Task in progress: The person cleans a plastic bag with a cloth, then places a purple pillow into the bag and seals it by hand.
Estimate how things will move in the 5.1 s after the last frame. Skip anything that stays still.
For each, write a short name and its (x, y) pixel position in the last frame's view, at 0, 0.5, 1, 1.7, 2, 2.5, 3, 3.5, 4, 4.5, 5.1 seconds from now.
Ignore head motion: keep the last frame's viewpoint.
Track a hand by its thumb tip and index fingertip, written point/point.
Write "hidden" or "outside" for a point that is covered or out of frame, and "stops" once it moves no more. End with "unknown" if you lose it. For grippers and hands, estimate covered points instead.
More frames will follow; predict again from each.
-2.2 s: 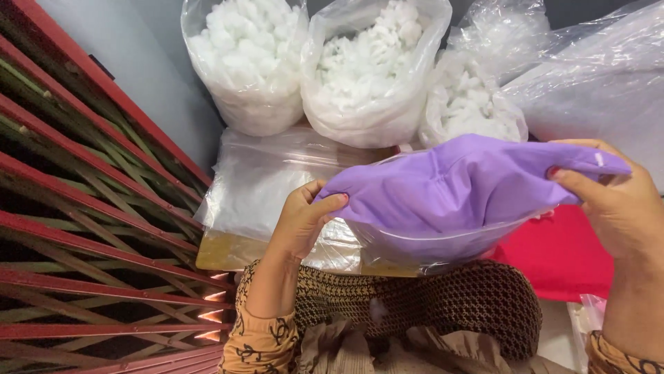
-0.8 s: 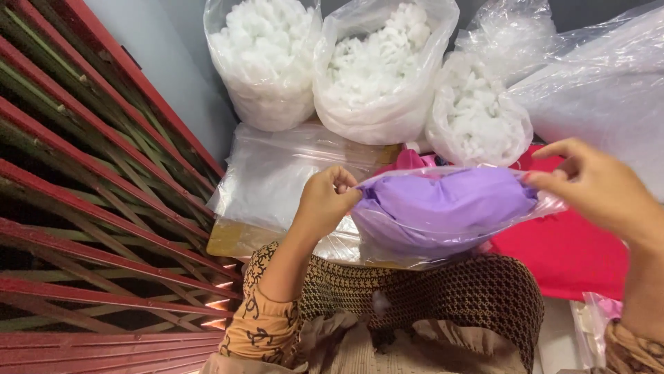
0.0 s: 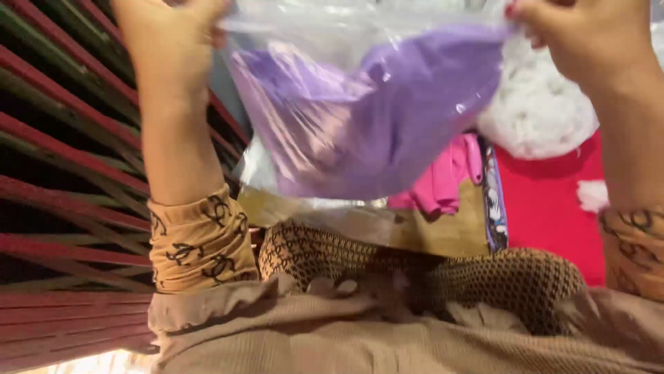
purple pillow: (363, 112) (362, 181) (368, 189) (367, 195) (370, 194) (365, 195) (361, 166) (358, 174) stops
clear plastic zip bag: (363, 99) (369, 185) (375, 191) (373, 195) (376, 195) (371, 198) (367, 169) (364, 177) stops
left hand: (226, 23)/(211, 18) (392, 240)/(391, 234) (361, 184)/(350, 162) (353, 153)/(337, 136) (351, 158)/(334, 140) (318, 176)/(303, 167) (297, 159)/(281, 139) (399, 222)/(397, 216) (417, 228)/(398, 210) (388, 218)/(383, 220) (364, 193)/(349, 177)
right hand: (520, 16)/(529, 11) (456, 133)/(456, 126) (371, 194)/(382, 172) (386, 171)/(394, 154) (397, 169)/(400, 157) (459, 217)/(453, 207) (439, 220)/(438, 210) (428, 216)/(430, 214) (441, 218)/(431, 212) (419, 216)/(410, 213) (407, 239)/(406, 235)

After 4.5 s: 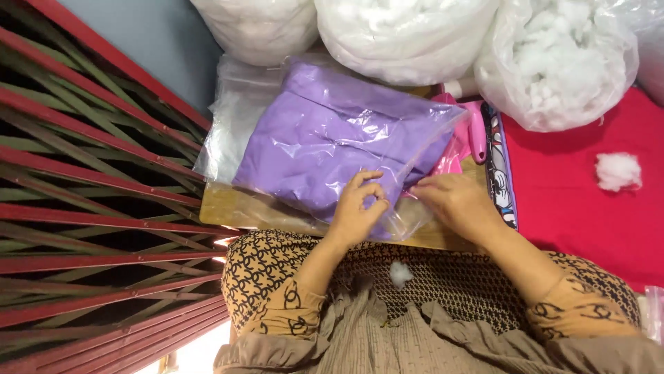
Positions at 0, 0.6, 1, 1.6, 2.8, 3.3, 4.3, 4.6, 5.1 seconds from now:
purple pillow: (342, 145) (346, 144) (357, 154) (351, 153) (391, 182) (487, 110) (382, 175) (370, 174) (370, 178)
clear plastic zip bag: (351, 149) (354, 147) (364, 157) (358, 156) (398, 197) (489, 122) (382, 183) (370, 178) (370, 180)
left hand: (387, 204)/(381, 207) (358, 172)/(339, 151) (363, 177)/(342, 155) (388, 186)/(370, 154) (257, 181)/(289, 167) (336, 155)/(318, 100) (284, 114)/(248, 86) (340, 143)/(316, 122) (354, 155)/(335, 134)
right hand: (423, 198)/(413, 194) (408, 221)/(407, 215) (416, 244)/(410, 238) (446, 185)/(440, 174) (553, 134)/(553, 134) outside (468, 86)/(512, 49) (368, 135)/(378, 101) (362, 148)/(374, 120)

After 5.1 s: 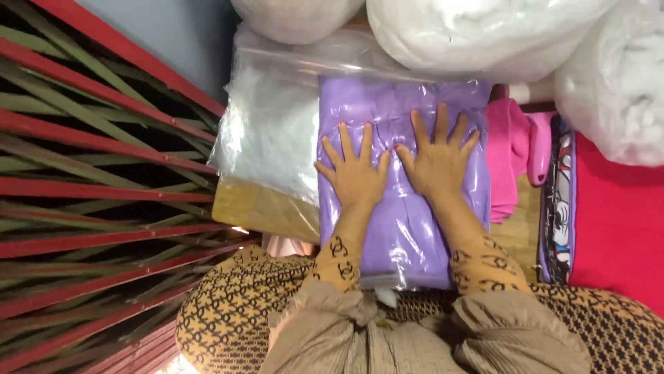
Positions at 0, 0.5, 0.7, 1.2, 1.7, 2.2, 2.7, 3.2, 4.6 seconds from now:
purple pillow: (403, 182) (405, 182) (401, 190) (455, 196) (531, 244) (458, 202) (425, 178) (423, 174) (428, 168)
clear plastic zip bag: (403, 184) (405, 188) (401, 197) (455, 196) (536, 232) (457, 206) (430, 184) (430, 180) (434, 175)
left hand: (387, 155)/(367, 127) (351, 262)/(308, 222) (345, 275)/(318, 220) (336, 188)/(332, 169) (193, 42)/(219, 78) outside/(283, 338) (406, 255)/(419, 252) (424, 262)/(424, 264) (442, 275)/(438, 275)
right hand: (397, 147)/(415, 114) (448, 298)/(435, 247) (468, 281)/(464, 232) (584, 227)/(610, 170) outside outside (463, 257)/(457, 226) (447, 255)/(446, 250) (443, 265)/(446, 264)

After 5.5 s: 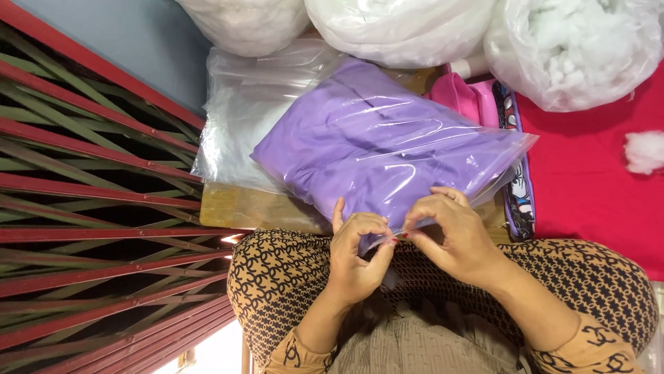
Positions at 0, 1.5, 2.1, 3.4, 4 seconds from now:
purple pillow: (373, 145) (369, 162) (364, 163) (348, 164) (345, 164)
clear plastic zip bag: (380, 151) (373, 165) (367, 168) (350, 170) (346, 170)
left hand: (396, 238)/(386, 237) (356, 232)/(365, 229) (374, 228)/(376, 234) (389, 217)/(393, 219) (401, 214)/(399, 212)
right hand: (409, 232)/(407, 220) (402, 228)/(405, 216) (415, 218)/(423, 206) (425, 212)/(439, 199) (442, 202)/(453, 196)

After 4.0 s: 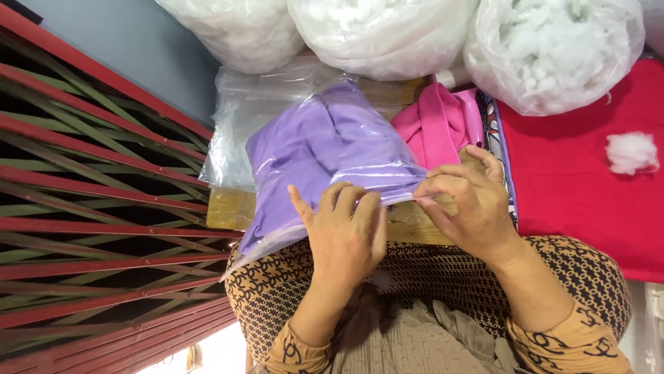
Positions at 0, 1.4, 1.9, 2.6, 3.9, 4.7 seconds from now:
purple pillow: (327, 161) (313, 162) (326, 164) (375, 185) (374, 172) (427, 166)
clear plastic zip bag: (328, 166) (313, 168) (327, 170) (372, 178) (373, 170) (424, 167)
left hand: (380, 207)/(378, 205) (408, 199)/(406, 196) (360, 215)/(366, 215) (70, 279)/(81, 274) (353, 174)/(335, 151) (198, 185)/(196, 163)
right hand: (415, 194)/(424, 188) (421, 194)/(437, 183) (447, 173)/(472, 166) outside (381, 169)/(390, 139) (540, 114)/(527, 138)

